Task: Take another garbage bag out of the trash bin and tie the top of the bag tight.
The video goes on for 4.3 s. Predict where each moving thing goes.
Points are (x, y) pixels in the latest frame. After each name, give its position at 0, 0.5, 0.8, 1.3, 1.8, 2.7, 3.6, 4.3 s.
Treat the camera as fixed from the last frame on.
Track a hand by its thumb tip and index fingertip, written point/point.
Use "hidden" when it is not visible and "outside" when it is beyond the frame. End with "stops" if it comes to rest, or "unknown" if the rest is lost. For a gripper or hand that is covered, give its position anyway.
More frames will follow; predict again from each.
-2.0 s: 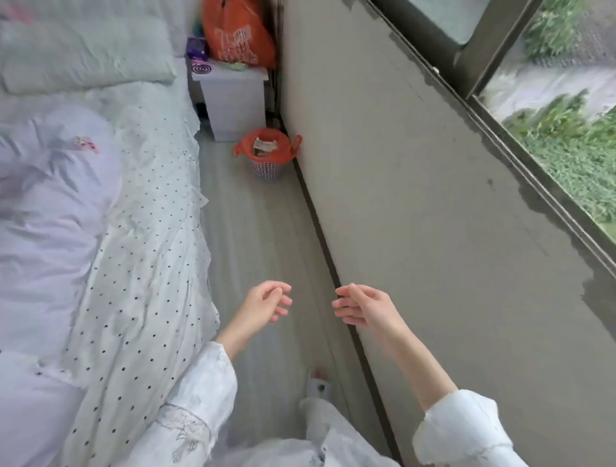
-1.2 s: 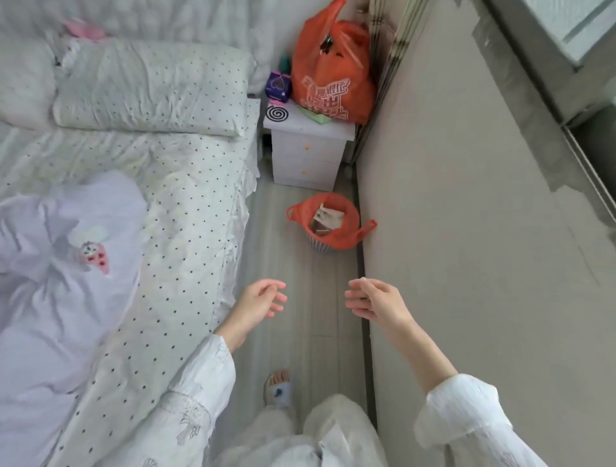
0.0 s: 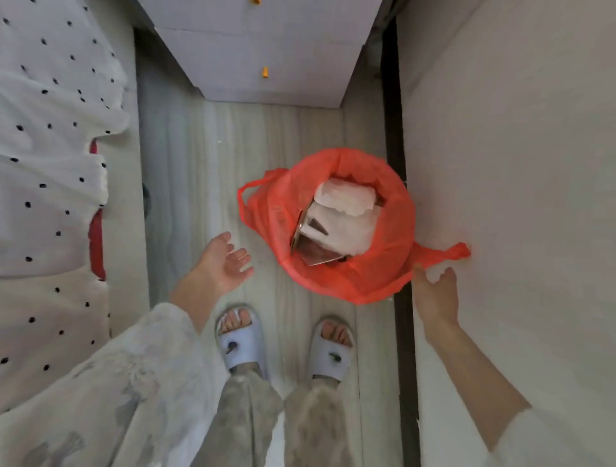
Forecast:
red plastic garbage bag: (339, 226) (338, 222) (342, 217) (408, 196) (515, 193) hidden hidden outside
left hand: (236, 237)/(242, 238) (253, 204)/(253, 204) (257, 199)/(260, 199) (385, 179)/(391, 175) unknown
right hand: (419, 261)/(448, 267) (418, 236)/(408, 246) (427, 237)/(422, 248) (497, 187)/(481, 207) outside unknown

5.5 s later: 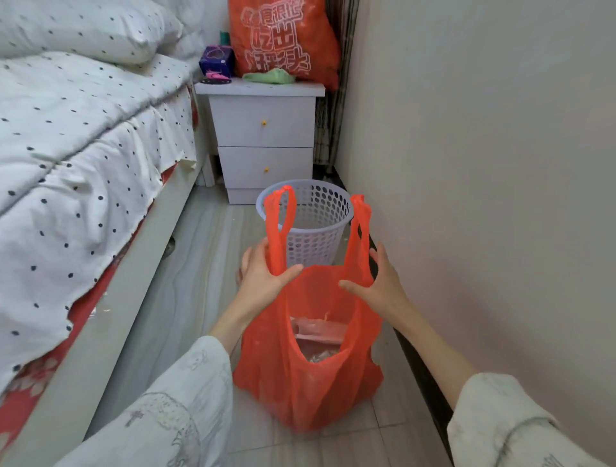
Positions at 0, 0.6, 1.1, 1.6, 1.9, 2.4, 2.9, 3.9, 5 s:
red plastic garbage bag: (308, 347) (309, 342) (308, 342) (313, 358) (315, 360) (323, 374) (323, 395) (321, 400) (316, 402)
left hand: (308, 263)/(281, 249) (271, 257)/(278, 262) (271, 261)/(268, 271) (268, 288)/(278, 290) (275, 275)/(282, 283) (282, 283)/(283, 292) (298, 300)/(303, 304) (318, 302)/(311, 322) (322, 326)/(328, 332)
right hand: (335, 283)/(378, 239) (361, 255)/(343, 269) (374, 264)/(373, 282) (372, 277)/(359, 284) (368, 272)/(349, 276) (352, 291)/(358, 296) (351, 312)/(345, 316) (335, 326)/(341, 324) (341, 318)/(345, 326)

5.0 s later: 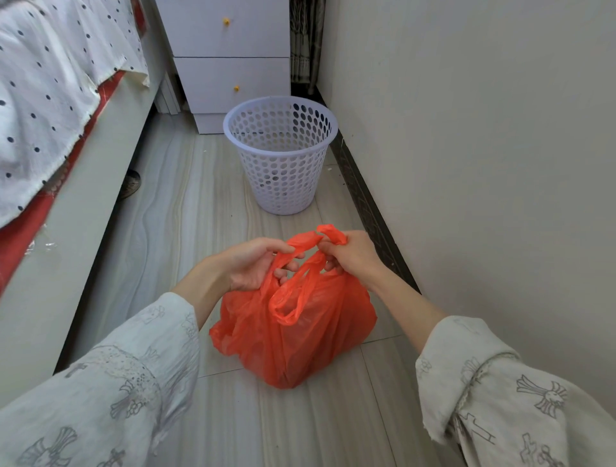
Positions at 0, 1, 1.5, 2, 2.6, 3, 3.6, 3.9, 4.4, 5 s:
red plastic garbage bag: (294, 325) (294, 314) (292, 316) (286, 317) (288, 298) (286, 299) (309, 301) (344, 318) (317, 302) (298, 331)
left hand: (298, 252)/(305, 257) (253, 193)/(236, 181) (252, 195)/(269, 203) (195, 222)/(206, 234) (204, 215)/(215, 222) (242, 248)/(240, 254) (284, 205)/(287, 233) (308, 206)/(308, 237) (268, 202)/(275, 221) (285, 198)/(290, 218)
right hand: (319, 244)/(324, 251) (329, 212)/(321, 225) (328, 208)/(312, 223) (392, 237)/(385, 249) (387, 221)/(370, 237) (326, 240)/(320, 245) (372, 232)/(365, 238) (385, 233)/(383, 236) (350, 222)/(351, 231) (300, 274)/(292, 288)

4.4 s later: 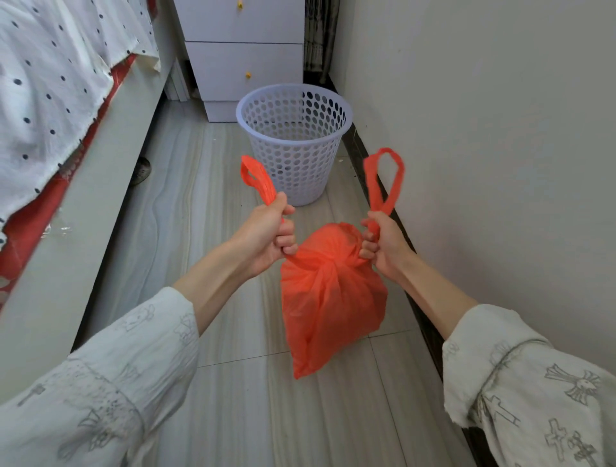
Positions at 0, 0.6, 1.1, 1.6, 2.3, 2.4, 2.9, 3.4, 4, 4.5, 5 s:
red plastic garbage bag: (331, 294) (313, 322) (323, 331) (317, 323) (328, 318) (329, 316) (312, 322) (307, 340) (307, 334) (320, 320) (318, 323)
left hand: (285, 191)/(292, 210) (303, 187)/(308, 207) (307, 234)/(285, 210) (312, 262)/(311, 266) (337, 252)/(328, 295) (317, 236)/(315, 288) (324, 287)/(325, 274) (320, 286)/(322, 290) (320, 275)/(320, 280) (320, 275)/(325, 283) (312, 282)/(316, 262)
right hand: (366, 213)/(367, 223) (314, 265)/(305, 279) (305, 251)/(311, 271) (323, 252)/(327, 267) (334, 249)/(332, 263) (335, 252)/(339, 265) (329, 274)/(334, 278) (331, 294)/(332, 288) (323, 273)/(324, 270) (332, 273)/(326, 260) (325, 285)/(327, 274)

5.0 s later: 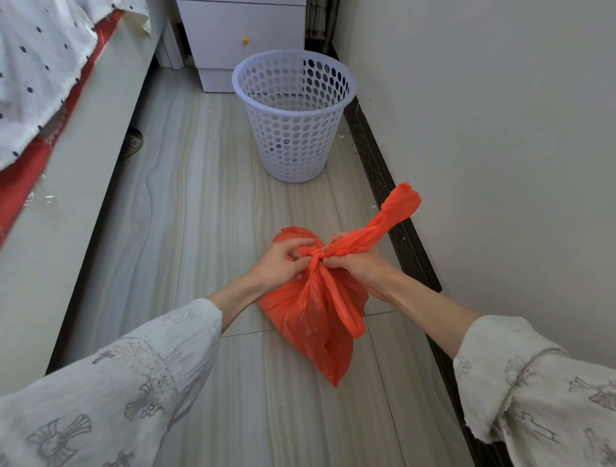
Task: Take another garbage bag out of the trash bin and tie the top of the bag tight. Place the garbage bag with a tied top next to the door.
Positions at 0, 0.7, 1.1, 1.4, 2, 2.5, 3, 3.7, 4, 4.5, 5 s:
red plastic garbage bag: (315, 300) (325, 305) (343, 296) (341, 291) hidden hidden hidden hidden hidden hidden hidden
left hand: (309, 259)/(314, 239) (327, 257)/(318, 268) (340, 259)/(324, 263) (320, 263)/(309, 271) unknown
right hand: (322, 262)/(326, 251) (337, 240)/(340, 237) (350, 223)/(357, 223) (353, 231)/(358, 232) unknown

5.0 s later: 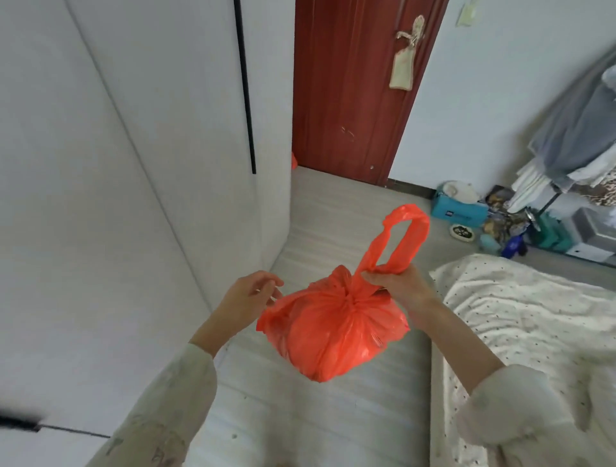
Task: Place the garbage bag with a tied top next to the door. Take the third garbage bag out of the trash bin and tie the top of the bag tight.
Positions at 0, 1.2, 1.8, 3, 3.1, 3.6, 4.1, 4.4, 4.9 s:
red plastic garbage bag: (333, 325) (355, 129) (316, 116) (267, 169) (269, 170) (269, 170) (269, 170) (269, 170) hidden
left hand: (269, 282)/(283, 288) (331, 107)/(337, 105) (297, 105)/(302, 102) (266, 160)/(268, 159) (267, 160)/(269, 159) (269, 141)/(271, 141) (290, 109)/(290, 109) (315, 108)/(313, 105) (361, 130)/(357, 129)
right hand: (358, 276)/(362, 273) (355, 98)/(355, 99) (316, 93)/(315, 95) (271, 153)/(270, 153) (272, 154)/(271, 155) (272, 132)/(272, 137) (273, 95)/(274, 94) (297, 96)/(301, 99) (332, 118)/(338, 120)

